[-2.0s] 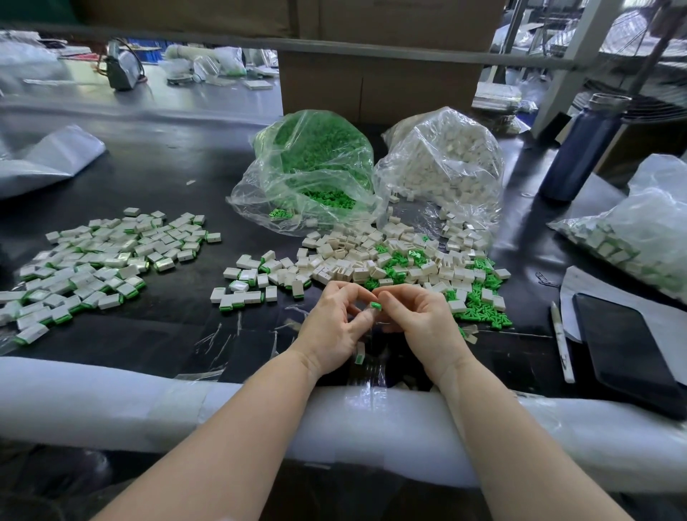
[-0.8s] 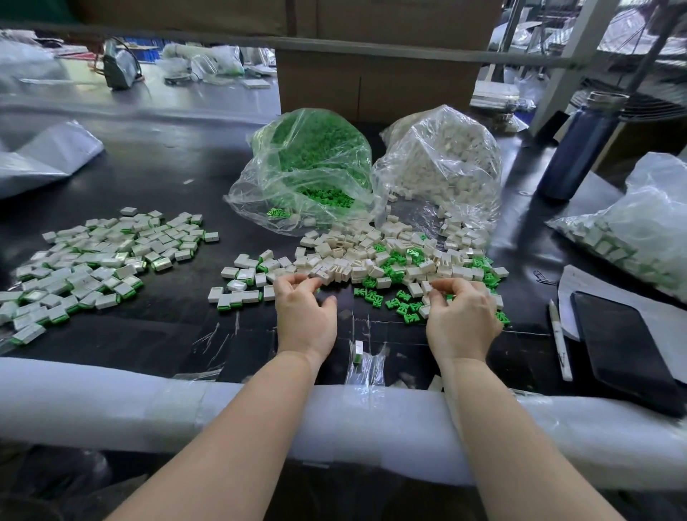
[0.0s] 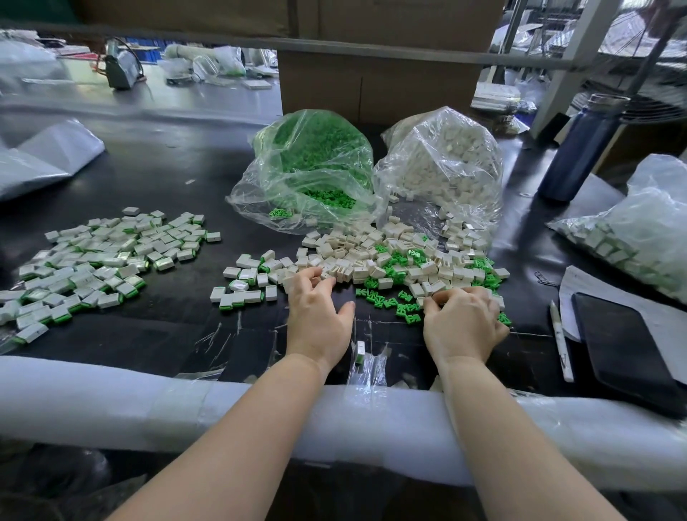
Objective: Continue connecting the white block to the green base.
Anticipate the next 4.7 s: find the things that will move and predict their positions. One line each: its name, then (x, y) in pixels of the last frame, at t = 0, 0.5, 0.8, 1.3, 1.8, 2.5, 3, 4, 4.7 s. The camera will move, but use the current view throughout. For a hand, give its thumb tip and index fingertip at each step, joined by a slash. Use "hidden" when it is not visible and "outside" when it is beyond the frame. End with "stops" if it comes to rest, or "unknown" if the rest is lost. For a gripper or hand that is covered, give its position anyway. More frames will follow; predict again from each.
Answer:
left hand: (349, 294)/(330, 269) (357, 297)/(348, 280) (362, 300)/(358, 289) (377, 306)/(375, 301) (375, 309)/(377, 302) (377, 308)/(381, 302) (371, 303)/(376, 296) (370, 306)/(378, 305) (372, 312)/(379, 311)
right hand: (429, 292)/(437, 295) (420, 293)/(432, 292) (411, 290)/(414, 290) (381, 300)/(381, 294) (401, 292)/(399, 292) (383, 294)/(378, 297) (380, 296)/(376, 299) (378, 299)/(374, 298) (375, 301)/(379, 321)

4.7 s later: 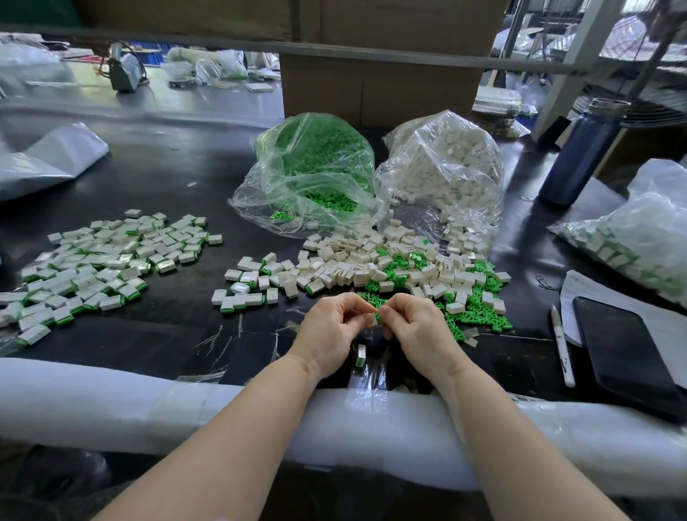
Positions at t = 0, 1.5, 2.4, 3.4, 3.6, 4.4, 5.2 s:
right hand: (376, 305)/(380, 324) (376, 310)/(378, 321) (378, 307)/(378, 317) (381, 302)/(380, 307) (377, 306)/(379, 313) (375, 317)/(377, 325) (379, 297)/(378, 300)

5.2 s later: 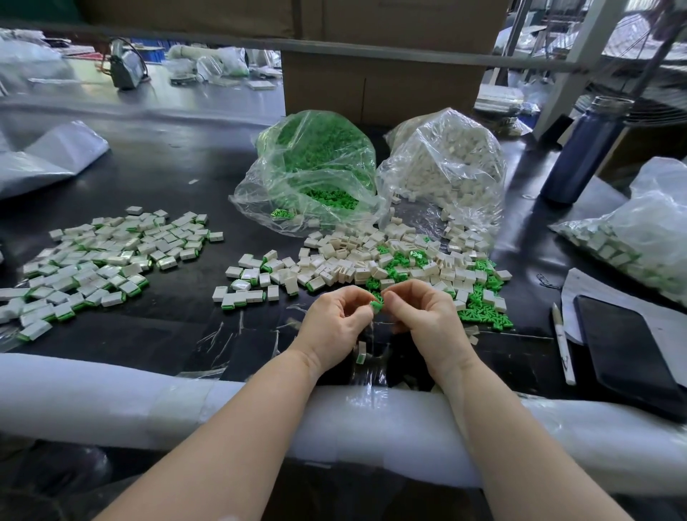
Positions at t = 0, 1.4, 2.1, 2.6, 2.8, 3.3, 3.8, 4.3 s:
left hand: (375, 306)/(381, 305) (384, 321)/(395, 316) stops
right hand: (380, 294)/(379, 298) (370, 308)/(364, 314) stops

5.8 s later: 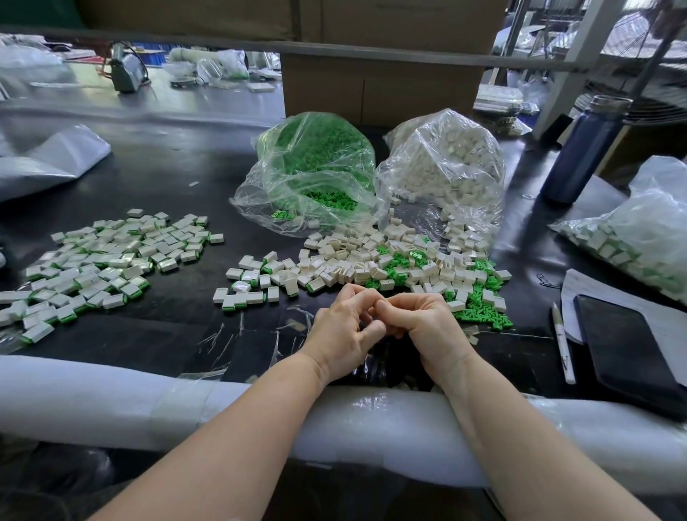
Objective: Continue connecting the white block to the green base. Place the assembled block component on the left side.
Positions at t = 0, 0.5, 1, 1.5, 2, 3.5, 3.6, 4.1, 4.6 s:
small white block: hidden hidden (379, 306) (369, 310) hidden (376, 307) (375, 306) (361, 299) (344, 295)
small green base: hidden hidden (383, 304) hidden hidden (380, 302) (379, 302) (355, 294) (339, 294)
left hand: (381, 322)/(390, 318) (382, 324)/(393, 319) (381, 311)/(391, 305) (386, 317)/(391, 314) (384, 322)/(393, 320) (365, 297)/(369, 298) (363, 294)/(368, 298) (361, 295)/(365, 284) (342, 298)/(325, 272)
right hand: (371, 307)/(366, 316) (371, 310)/(368, 315) (387, 280)/(365, 305) (369, 301)/(362, 310) (371, 308)/(368, 316) (379, 295)/(379, 302) (378, 296)/(379, 302) (387, 291)/(386, 295) (456, 300)/(464, 287)

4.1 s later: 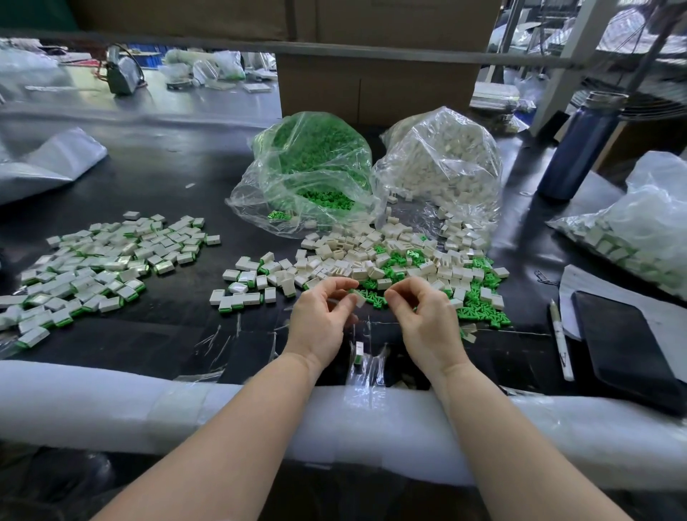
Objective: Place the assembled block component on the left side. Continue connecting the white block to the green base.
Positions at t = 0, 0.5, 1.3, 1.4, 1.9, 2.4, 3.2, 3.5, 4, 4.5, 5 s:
small white block: (357, 299) (341, 295) (316, 289) stops
small green base: (352, 293) (336, 294) (311, 294) stops
small white block: hidden hidden (373, 303) (371, 306) (372, 313) (370, 301) (370, 310) (373, 319) (375, 302) (373, 311) (370, 304)
small green base: hidden hidden hidden hidden hidden (380, 299) (378, 308) (378, 314) (380, 300) stops
left hand: (358, 294)/(362, 284) (339, 298)/(322, 272) (376, 308)/(375, 292) (374, 307)/(374, 298) (372, 308)/(372, 304) (370, 299)/(369, 297) (366, 306)/(379, 304) (370, 312)/(381, 310) (372, 299)/(376, 298) (371, 305)/(376, 314) (373, 301)/(379, 296)
right hand: (384, 290)/(383, 294) (454, 299)/(461, 285) (370, 306)/(371, 295) (370, 303)/(370, 296) (394, 300)/(391, 292) (383, 299)/(377, 292) (375, 310)/(376, 302) (374, 316)/(376, 308) (381, 296)/(377, 295) (375, 306)/(376, 315) (375, 301)/(376, 306)

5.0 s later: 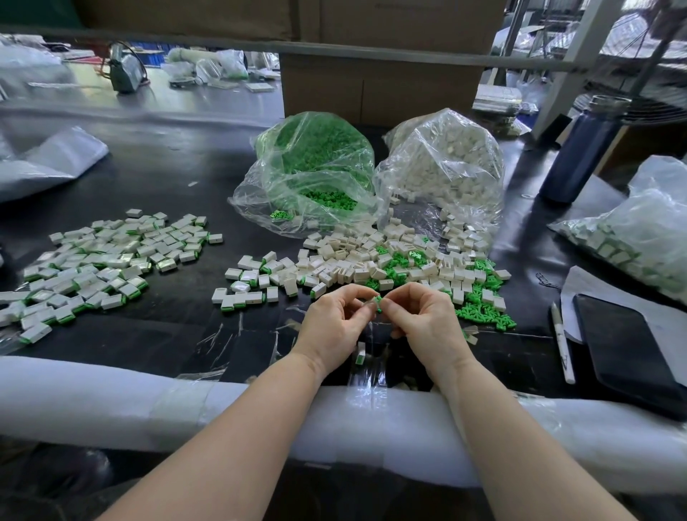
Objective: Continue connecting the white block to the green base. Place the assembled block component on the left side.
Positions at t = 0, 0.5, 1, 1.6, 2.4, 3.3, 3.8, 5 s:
left hand: (375, 301)/(382, 297) (375, 307)/(381, 303) (384, 316)/(393, 310) (387, 314)/(393, 310) (380, 307)/(380, 305) (347, 301)/(322, 274) (355, 301)/(340, 280) (371, 308)/(372, 297)
right hand: (377, 302)/(378, 306) (377, 293)/(370, 294) (371, 305)/(364, 316) (372, 299)/(365, 318) (379, 299)/(379, 301) (445, 296)/(444, 288) (445, 296)/(448, 297) (377, 301)/(384, 294)

